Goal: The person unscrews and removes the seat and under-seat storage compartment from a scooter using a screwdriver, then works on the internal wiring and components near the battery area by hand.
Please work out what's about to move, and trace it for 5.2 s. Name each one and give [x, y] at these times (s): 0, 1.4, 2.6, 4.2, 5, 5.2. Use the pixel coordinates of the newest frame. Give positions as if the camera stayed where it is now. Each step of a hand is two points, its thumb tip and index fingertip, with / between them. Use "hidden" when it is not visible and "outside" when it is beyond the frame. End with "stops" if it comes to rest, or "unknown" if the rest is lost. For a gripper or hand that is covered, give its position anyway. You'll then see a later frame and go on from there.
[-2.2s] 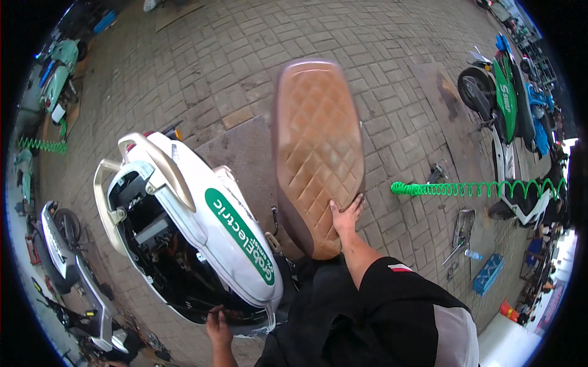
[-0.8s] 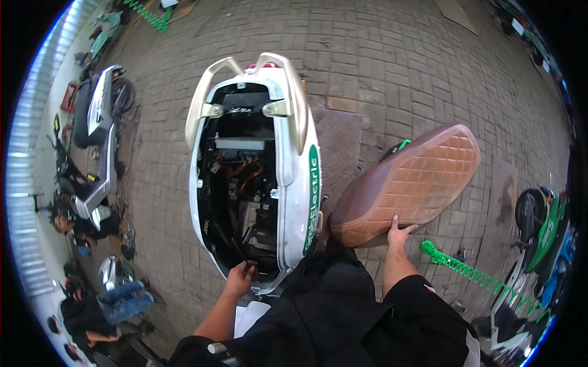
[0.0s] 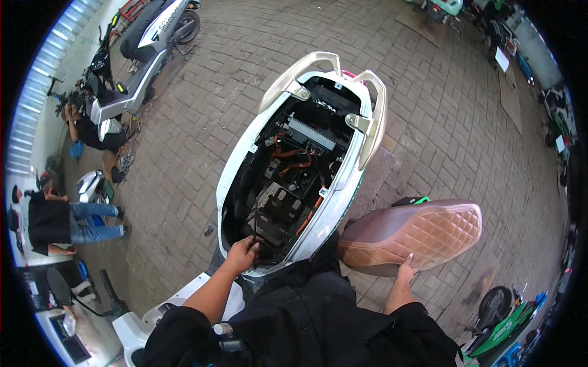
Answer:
long screwdriver with red and black handle: [254, 229] [293, 251] [297, 251] [318, 286] [321, 307] [322, 311]
left hand: [258, 244]/[260, 241] [286, 271]/[285, 250] [278, 268]/[280, 266] [321, 297]/[312, 281] [315, 355]/[305, 349] outside
right hand: [409, 252]/[422, 266] [323, 209]/[309, 218] [313, 235]/[309, 233] [329, 287]/[320, 279] [339, 277]/[337, 271] [335, 307]/[332, 302]

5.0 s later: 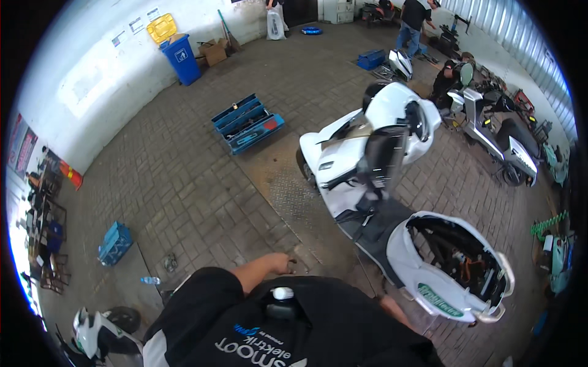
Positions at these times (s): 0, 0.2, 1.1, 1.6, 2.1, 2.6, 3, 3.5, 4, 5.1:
long screwdriver with red and black handle: [351, 284] [335, 283] [278, 170] [299, 141] [320, 134] [388, 101] [384, 141] [423, 155] [440, 177] [450, 251]
left hand: [297, 272]/[298, 262] [233, 278]/[232, 270] [193, 203]/[192, 202] [208, 131]/[207, 131] [287, 61]/[285, 60] [360, 74]/[361, 74] [398, 81]/[401, 81] [443, 117]/[445, 122] [484, 184]/[486, 191] [480, 295]/[477, 306]
right hand: [378, 301]/[379, 299] [345, 297]/[345, 293] [285, 173]/[291, 175] [302, 146]/[307, 152] [319, 135]/[320, 141] [384, 104]/[385, 114] [378, 135]/[372, 147] [419, 146]/[413, 157] [439, 169]/[435, 175] [441, 241]/[438, 247]

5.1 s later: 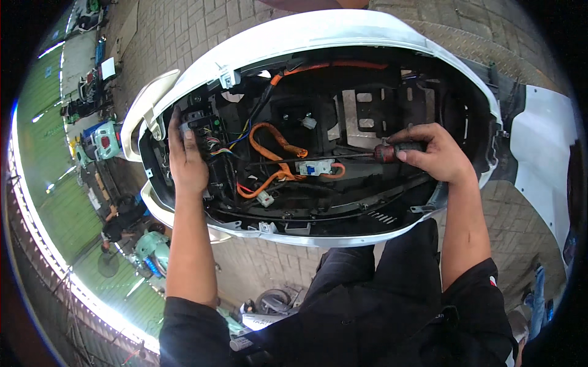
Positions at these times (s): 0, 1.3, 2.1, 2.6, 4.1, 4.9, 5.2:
long screwdriver with red and black handle: [354, 156] [346, 132] [337, 170] [334, 166] [378, 251] [404, 305] [355, 284]
left hand: [191, 129]/[179, 110] [183, 138]/[176, 128] [178, 138]/[175, 129] [180, 138]/[176, 130] [200, 119]/[196, 108] [207, 105]/[202, 95] [233, 147]/[214, 120]
right hand: [402, 157]/[393, 142] [413, 130]/[413, 112] [401, 148]/[387, 134] [394, 153]/[383, 141] [408, 297]/[408, 271] [400, 350]/[416, 333] [381, 344]/[402, 326]

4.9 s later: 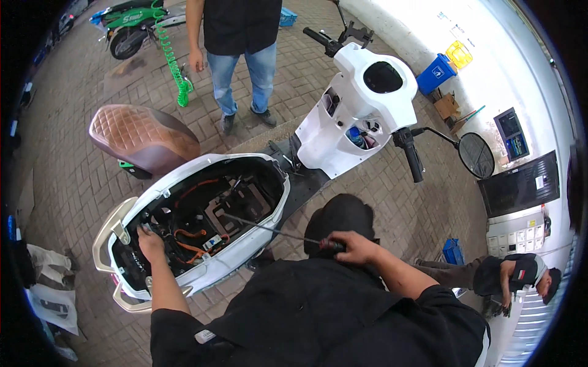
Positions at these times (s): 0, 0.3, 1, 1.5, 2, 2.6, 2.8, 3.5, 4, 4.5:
long screwdriver with red and black handle: [294, 236] [240, 211] [116, 294] [118, 242] [125, 249] [125, 245] stops
left hand: [144, 227]/[137, 225] [172, 226]/[161, 214] [123, 291]/[115, 287] [118, 253]/[114, 248] [125, 257]/[122, 250] [124, 253]/[121, 249] stops
right hand: [335, 257]/[326, 243] [290, 237]/[280, 219] [226, 249]/[219, 237] [195, 236]/[195, 230] [163, 226]/[166, 221] [157, 229]/[169, 225] [157, 230]/[168, 226] [160, 232]/[168, 229] [162, 229]/[161, 221] [162, 224]/[162, 227]

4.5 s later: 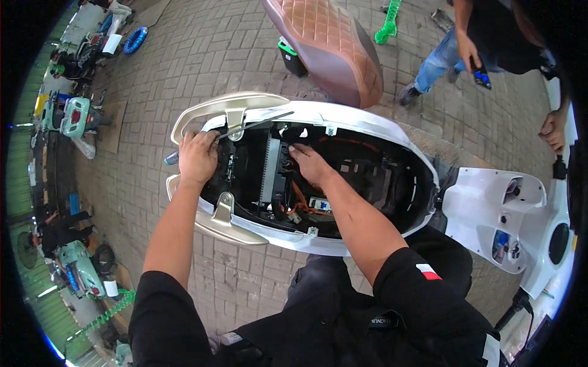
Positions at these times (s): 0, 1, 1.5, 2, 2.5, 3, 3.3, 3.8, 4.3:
right hand: [290, 147]/[286, 147] [282, 156]/[283, 162] [282, 157]/[280, 162] [303, 163]/[300, 167] [292, 164]/[297, 155] [282, 165]/[279, 169] [284, 165]/[279, 167] [299, 167]/[296, 170] [286, 174]/[291, 163]

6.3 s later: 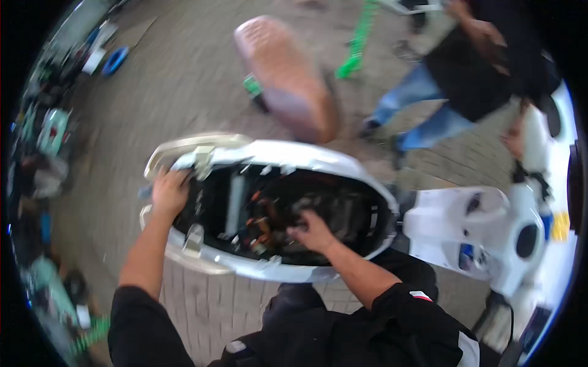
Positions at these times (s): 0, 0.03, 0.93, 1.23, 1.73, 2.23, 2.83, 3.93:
left hand: [188, 177]/[190, 170] [186, 178]/[188, 171] [181, 171]/[180, 165] [185, 172]/[184, 166] [184, 173]/[183, 168] [184, 179]/[181, 174] [187, 183]/[182, 173] [184, 183]/[178, 169]
right hand: [287, 233]/[292, 216] [296, 235]/[301, 218] [506, 259]/[519, 248] [506, 256]/[519, 246] [521, 253]/[538, 249] [518, 236]/[539, 235] [512, 235]/[536, 232] [511, 233]/[532, 236]

